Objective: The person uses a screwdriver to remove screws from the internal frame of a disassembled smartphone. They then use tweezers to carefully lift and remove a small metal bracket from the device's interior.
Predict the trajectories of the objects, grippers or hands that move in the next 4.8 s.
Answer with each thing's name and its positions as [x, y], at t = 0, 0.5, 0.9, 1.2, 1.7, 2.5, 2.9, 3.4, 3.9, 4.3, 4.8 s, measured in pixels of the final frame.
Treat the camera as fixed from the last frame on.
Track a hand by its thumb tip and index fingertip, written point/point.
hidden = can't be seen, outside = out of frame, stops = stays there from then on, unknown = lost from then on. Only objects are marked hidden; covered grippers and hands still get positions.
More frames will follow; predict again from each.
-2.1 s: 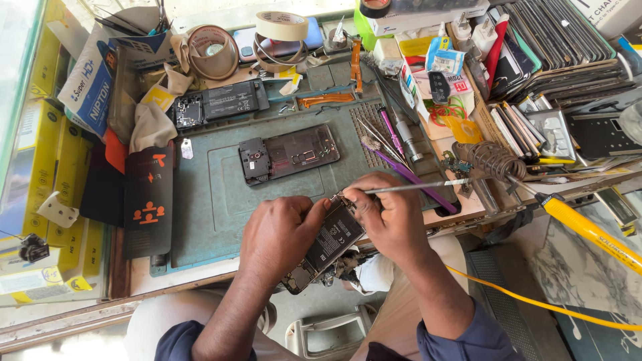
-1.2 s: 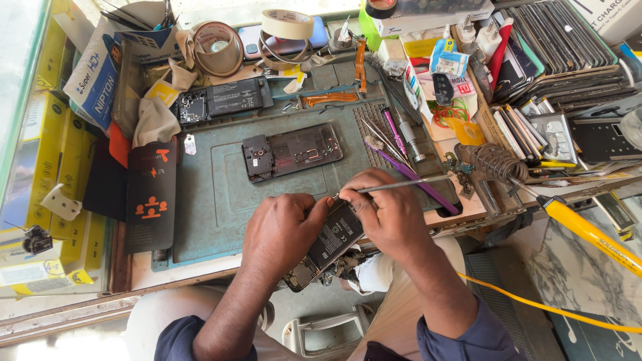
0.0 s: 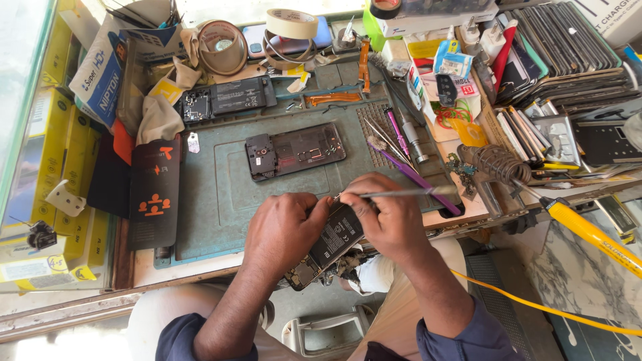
opened smartphone with exposed battery: [326, 243] [328, 241] [328, 241] [327, 241] [327, 241] [327, 240] [327, 240] [329, 239] [329, 243] [338, 233] [335, 220]
thin metal pry tool: [399, 194] [410, 187] [407, 193] [407, 188] [407, 187] [407, 186] [406, 187] [417, 179] [397, 216] [422, 206] [421, 209]
left hand: [328, 199]/[314, 222] [327, 199]/[314, 218] [327, 200]/[314, 221] [327, 200]/[314, 222] [327, 200]/[314, 220] [327, 199]/[314, 220] [326, 199]/[314, 221] [326, 199]/[315, 219] [325, 198]/[318, 218] [316, 186]/[329, 209] [324, 206]/[326, 202]
right hand: [344, 196]/[349, 192] [350, 195]/[350, 193] [346, 198]/[347, 193] [347, 196]/[348, 194] [346, 196]/[347, 192] [346, 195]/[348, 193] [343, 195]/[347, 193] [361, 189]/[356, 189] [356, 195]/[351, 186] [374, 190]/[370, 180] [377, 189]/[378, 178]

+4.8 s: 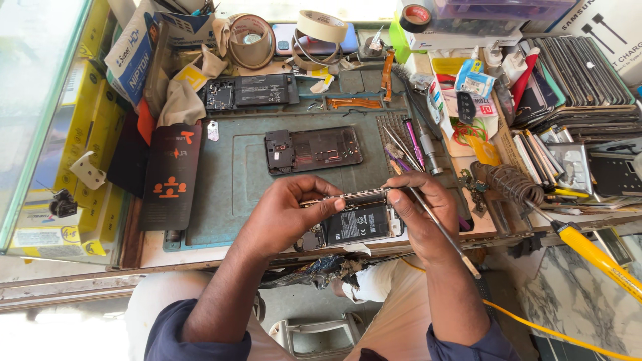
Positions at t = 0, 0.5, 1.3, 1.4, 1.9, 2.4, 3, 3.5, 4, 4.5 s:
opened smartphone with exposed battery: [348, 221] [346, 213] [346, 214] [347, 217] [346, 213] [339, 208] [334, 200] stops
left hand: [341, 205]/[341, 202] [340, 206]/[338, 197] [344, 213]/[337, 195] [346, 216]/[339, 189] [324, 209]/[329, 190] [310, 192]/[316, 171] [304, 175]/[307, 155] [308, 186]/[309, 169] stops
right hand: [393, 195]/[394, 184] [396, 199]/[393, 182] [390, 201]/[388, 184] [391, 201]/[388, 185] [393, 193]/[391, 176] [387, 195]/[389, 179] [383, 195]/[380, 181] stops

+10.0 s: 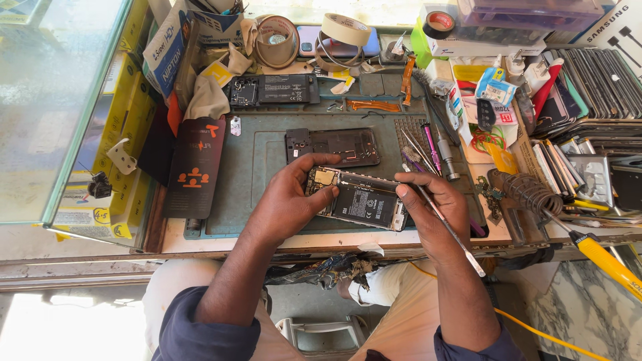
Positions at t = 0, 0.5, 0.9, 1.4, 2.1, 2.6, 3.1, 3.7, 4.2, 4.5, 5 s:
opened smartphone with exposed battery: [356, 199] [354, 199] [356, 197] [365, 191] [353, 191] [351, 196] [349, 195] [348, 198] [346, 202] stops
thin metal pry tool: [443, 220] [443, 219] [445, 217] [452, 213] [453, 211] [445, 214] [435, 216] [433, 217] [422, 220] [417, 219] [409, 219]
left hand: [338, 191]/[339, 158] [334, 189]/[341, 165] [335, 186]/[335, 149] [332, 192]/[334, 150] [318, 192]/[319, 156] [328, 181]/[319, 165] [317, 221]/[311, 156] [316, 222]/[308, 167] [314, 225]/[311, 164] [314, 225]/[310, 168] [313, 224]/[308, 173]
right hand: [400, 190]/[399, 177] [399, 191]/[398, 178] [400, 188]/[400, 175] [412, 183]/[412, 170] [414, 185]/[407, 163] [400, 193]/[400, 168] [397, 190]/[397, 171] [403, 185]/[395, 172] [401, 188]/[391, 181] [402, 190]/[390, 181] [395, 191]/[385, 182]

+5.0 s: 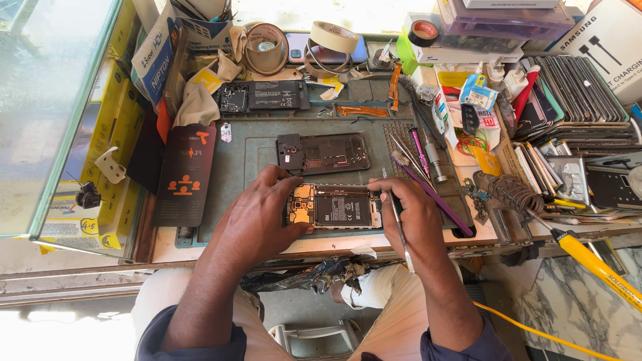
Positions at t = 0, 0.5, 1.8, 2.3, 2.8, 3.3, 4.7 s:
thin metal pry tool: [398, 221] [403, 220] [424, 218] [425, 220] [439, 220] [440, 224] [447, 229]
small black motherboard cover plate: [290, 153] [290, 153] [293, 154] [291, 152] [282, 155] [296, 188] [381, 220]
left hand: [304, 228]/[298, 178] [303, 229]/[296, 184] [291, 173]/[288, 131] [293, 172]/[289, 135] [283, 180]/[279, 130] [292, 221]/[296, 152] [361, 240]/[364, 194]
right hand: [383, 193]/[374, 185] [383, 190]/[378, 183] [395, 186]/[384, 181] [394, 185]/[384, 180] [413, 184]/[402, 176] [413, 187]/[404, 179] [400, 215]/[409, 182]

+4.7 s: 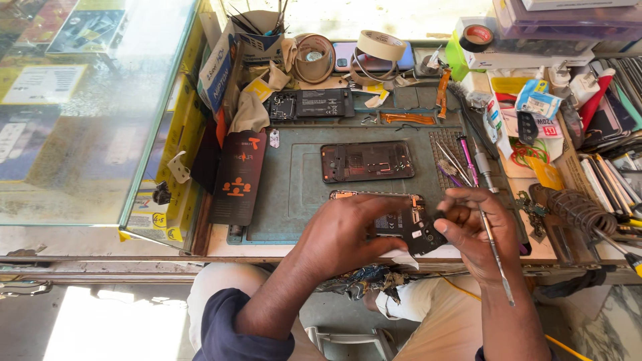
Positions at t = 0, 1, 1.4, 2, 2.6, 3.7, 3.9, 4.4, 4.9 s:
thin metal pry tool: [493, 246] [474, 247] [475, 247] [473, 248] [469, 246] stops
small black motherboard cover plate: [423, 233] [406, 220] [337, 203] [340, 209] stops
left hand: [400, 251]/[406, 205] [401, 248]/[403, 191] [333, 229]/[337, 172] [336, 232]/[339, 182] [335, 232]/[342, 189] [331, 232]/[343, 195] [330, 232]/[340, 191] [330, 233]/[343, 194] [336, 232]/[342, 205]
right hand: [442, 228]/[453, 194] [424, 237]/[434, 223] [431, 224]/[431, 218] [429, 225]/[428, 220] [426, 224]/[425, 219] stops

